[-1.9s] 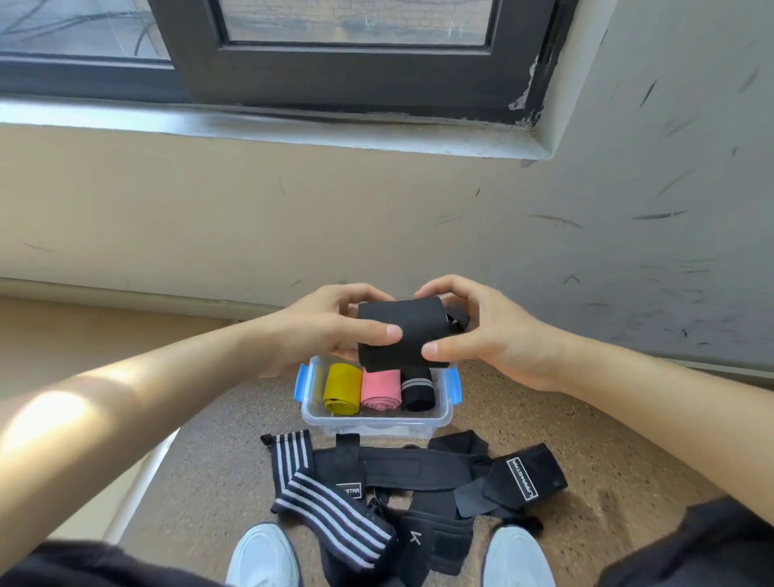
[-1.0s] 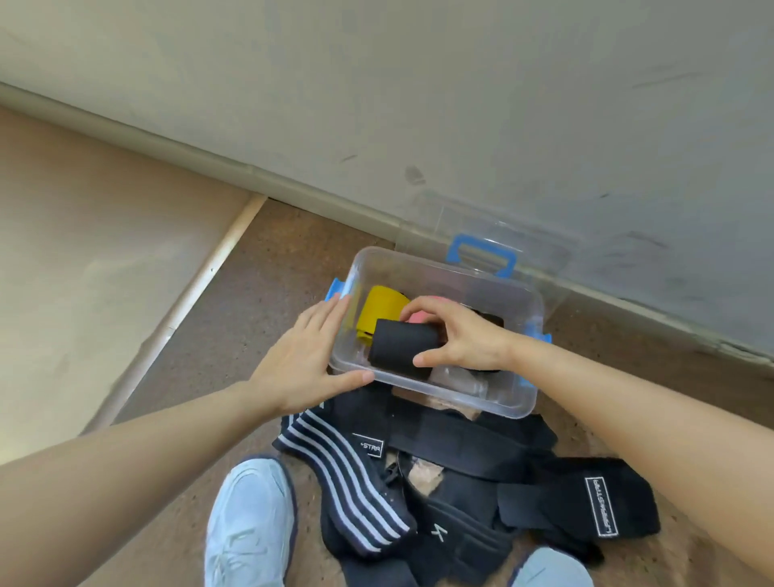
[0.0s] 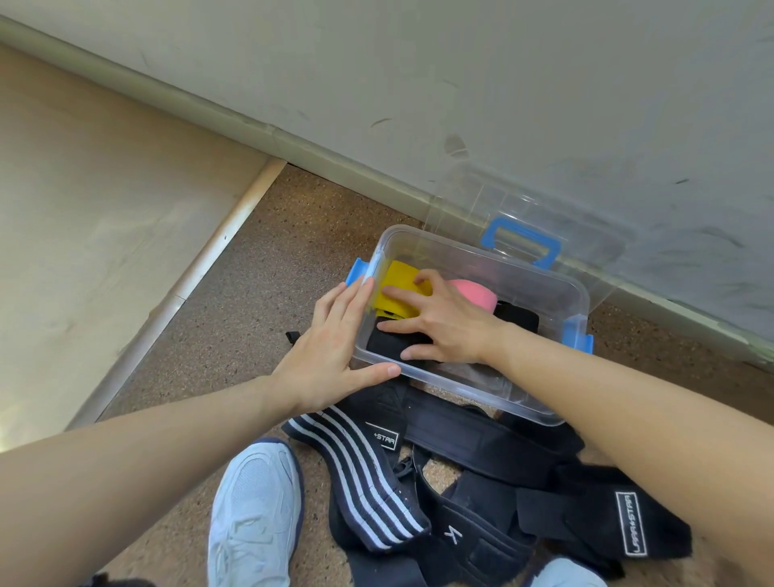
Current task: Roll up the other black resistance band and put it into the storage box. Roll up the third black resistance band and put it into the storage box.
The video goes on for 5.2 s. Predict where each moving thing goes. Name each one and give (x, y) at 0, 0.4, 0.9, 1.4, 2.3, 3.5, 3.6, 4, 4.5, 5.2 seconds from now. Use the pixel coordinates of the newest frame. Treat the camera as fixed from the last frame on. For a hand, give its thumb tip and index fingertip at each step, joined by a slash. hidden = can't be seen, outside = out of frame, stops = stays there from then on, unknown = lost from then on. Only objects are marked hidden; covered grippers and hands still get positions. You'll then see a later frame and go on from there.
black wrap with white label: (382, 431) (382, 431) (382, 431) (372, 500) (419, 442) (414, 477) (422, 481) (429, 504) (410, 514) (414, 519)
black wrap with white label: (614, 518) (614, 518) (614, 518) (614, 518) (614, 518) (614, 518) (614, 518) (614, 518) (614, 518) (649, 515)
black wrap with white stripes: (354, 470) (354, 470) (326, 425) (321, 401) (305, 399) (302, 411) (300, 425) (321, 490) (296, 434) (296, 434)
black brace with K logo: (469, 533) (469, 533) (469, 533) (494, 527) (507, 557) (498, 578) stops
left hand: (400, 364)/(370, 277) (399, 365)/(374, 284) (414, 538)/(412, 486) (353, 428)/(345, 413) (324, 389)/(312, 376) (377, 432)/(389, 380) (377, 427)/(371, 412) (376, 432)/(364, 427) (438, 462)/(424, 452) (454, 462)/(435, 479)
right hand: (403, 355)/(384, 325) (413, 347)/(397, 312) (481, 512)/(478, 480) (526, 547)/(508, 502) (520, 532)/(518, 534) (427, 482)/(410, 463) (440, 481)/(425, 476) (431, 457)/(432, 468) (427, 469)/(424, 462) (557, 517)/(548, 490)

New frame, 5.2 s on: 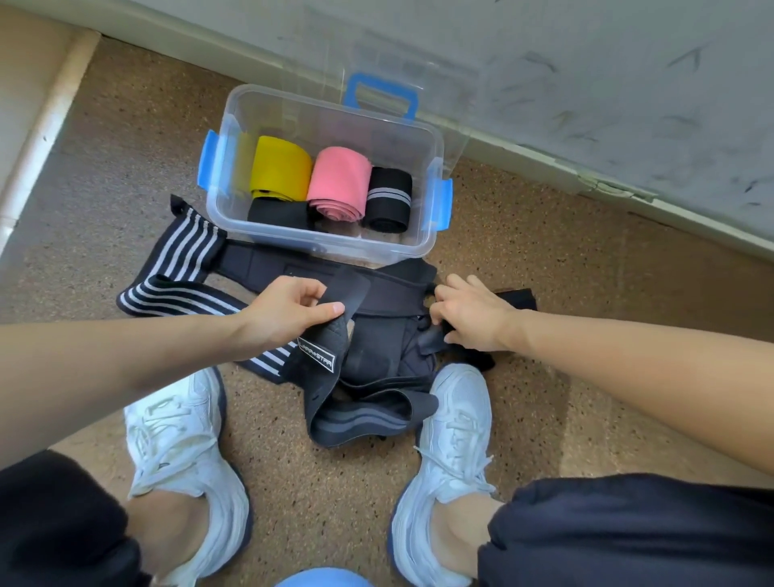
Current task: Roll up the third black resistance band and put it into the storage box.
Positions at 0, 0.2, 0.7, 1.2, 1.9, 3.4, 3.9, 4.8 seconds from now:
black wrap with white label: (318, 361) (318, 354) (336, 312) (326, 258) (592, 41) (445, 307) (405, 308) (370, 242)
black wrap with white label: (502, 312) (483, 328) (656, 302) hidden outside hidden hidden hidden
left hand: (344, 307)/(327, 322) (345, 300)/(332, 316) (401, 232)/(380, 253) (486, 86)/(458, 48) (481, 203)/(475, 145) (451, 205)/(494, 179) (480, 252)/(505, 177) (472, 264)/(429, 215)
right hand: (441, 337)/(434, 320) (456, 318)/(462, 312) (584, 160)/(604, 170) outside unknown

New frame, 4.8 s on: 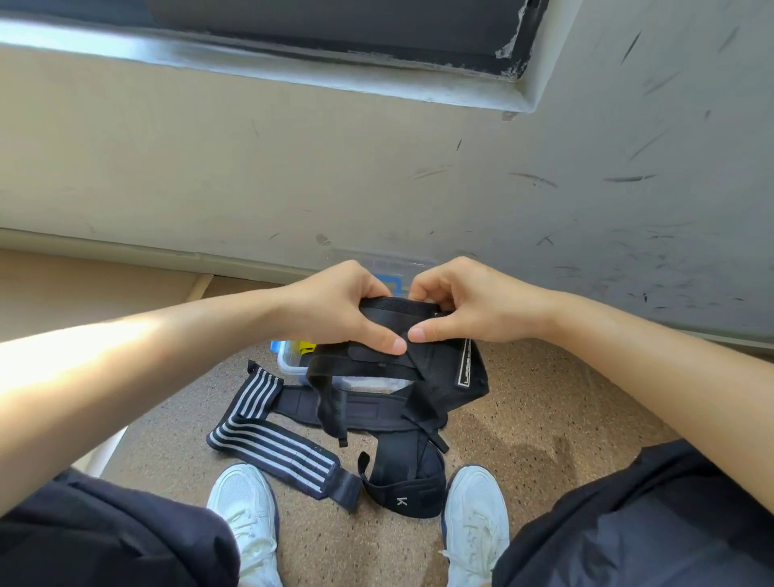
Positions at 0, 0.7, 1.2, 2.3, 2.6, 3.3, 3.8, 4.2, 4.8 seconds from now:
black wrap with white label: (369, 347) (401, 344) (427, 351) (450, 288) (450, 241) (474, 199) (462, 208) (461, 206) (456, 206)
black wrap with white label: (450, 362) (476, 345) (484, 343) (463, 289) (464, 239) (488, 195) (473, 202) (471, 200) (466, 199)
left hand: (404, 349)/(389, 336) (378, 338)/(385, 334) (404, 345)/(400, 339) (417, 284)/(419, 277) (417, 216)/(417, 214) (468, 183)/(473, 162) (452, 185)/(455, 176) (446, 190)/(451, 198) (443, 206)/(442, 191)
right hand: (410, 336)/(421, 323) (479, 337)/(475, 328) (467, 301)/(488, 304) (459, 276)/(447, 257) (474, 202)/(451, 210) (495, 189)/(478, 188) (488, 180)/(467, 185) (483, 198)/(475, 178) (484, 185)/(458, 190)

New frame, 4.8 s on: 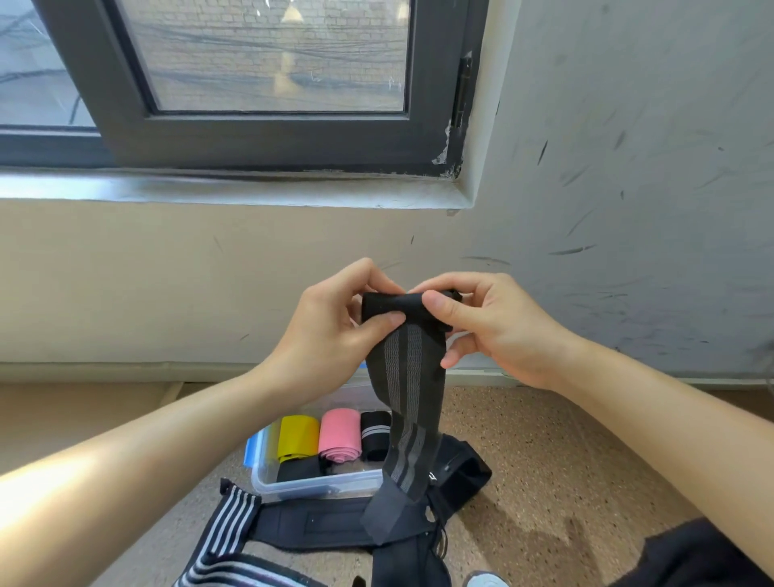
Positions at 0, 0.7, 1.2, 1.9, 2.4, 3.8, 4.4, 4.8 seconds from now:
left hand: (396, 318)/(392, 308) (394, 318)/(394, 309) (396, 315)/(401, 308) (394, 324)/(398, 296) (390, 312)/(394, 303) (402, 339)/(401, 295) (400, 327)/(400, 311) (394, 338)/(394, 296)
right hand: (429, 300)/(409, 301) (422, 318)/(416, 287) (429, 308)/(411, 295) (425, 303)/(404, 307) (418, 331)/(410, 296) (421, 306)/(403, 312) (414, 331)/(408, 299) (418, 316)/(402, 311)

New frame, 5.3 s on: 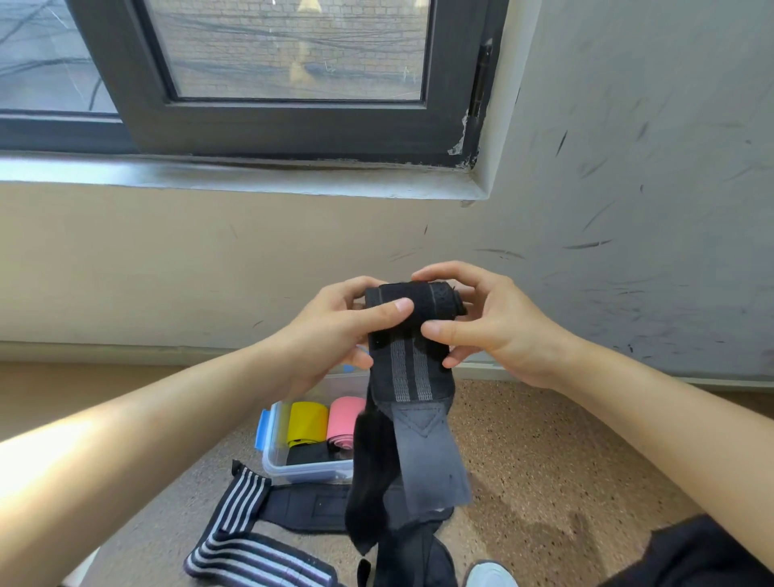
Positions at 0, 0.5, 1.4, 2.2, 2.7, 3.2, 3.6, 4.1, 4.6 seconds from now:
black wrap with white label: (417, 307) (411, 309) (404, 315) (400, 314) (408, 312) (400, 313) (407, 310) stops
left hand: (412, 305)/(406, 304) (409, 330)/(402, 281) (402, 332)/(398, 276) (396, 327)/(398, 290) (401, 333)/(414, 297) (397, 315)/(397, 287) (408, 329)/(398, 277) (397, 303)/(406, 295) (406, 331)/(399, 280)
right hand: (424, 328)/(416, 283) (430, 302)/(405, 299) (423, 310)/(408, 295) (420, 320)/(408, 279) (424, 315)/(410, 290) (415, 333)/(404, 286) (425, 305)/(400, 298) (420, 346)/(409, 278) (422, 298)/(403, 296)

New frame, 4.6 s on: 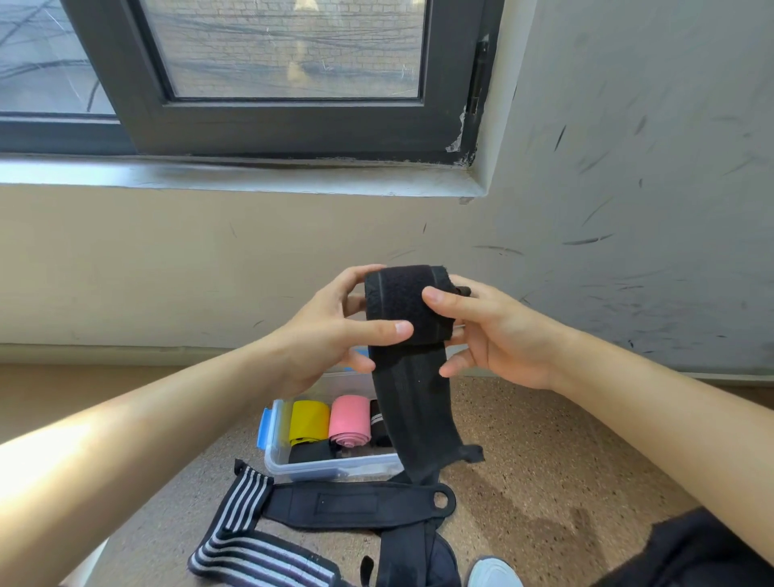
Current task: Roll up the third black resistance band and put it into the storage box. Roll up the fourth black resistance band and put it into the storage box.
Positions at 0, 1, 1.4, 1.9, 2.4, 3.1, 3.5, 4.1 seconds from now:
black wrap with white label: (409, 304) (408, 301) (401, 310) (385, 347) (362, 397) (362, 444) stops
black wrap with white label: (410, 310) (409, 307) (402, 313) (388, 348) (364, 398) (363, 444) stops
left hand: (405, 328)/(397, 278) (399, 329)/(401, 284) (395, 307)/(395, 291) (377, 378)/(376, 307) (348, 420)/(336, 371) (332, 460)/(317, 459) (331, 460)/(316, 459) (343, 551)/(346, 538)
right hand: (421, 295)/(402, 294) (424, 294)/(406, 285) (414, 354)/(409, 267) (406, 356)/(382, 331) (367, 401)/(358, 380) (364, 438)/(351, 427) (348, 458)/(336, 438) (392, 568)/(391, 550)

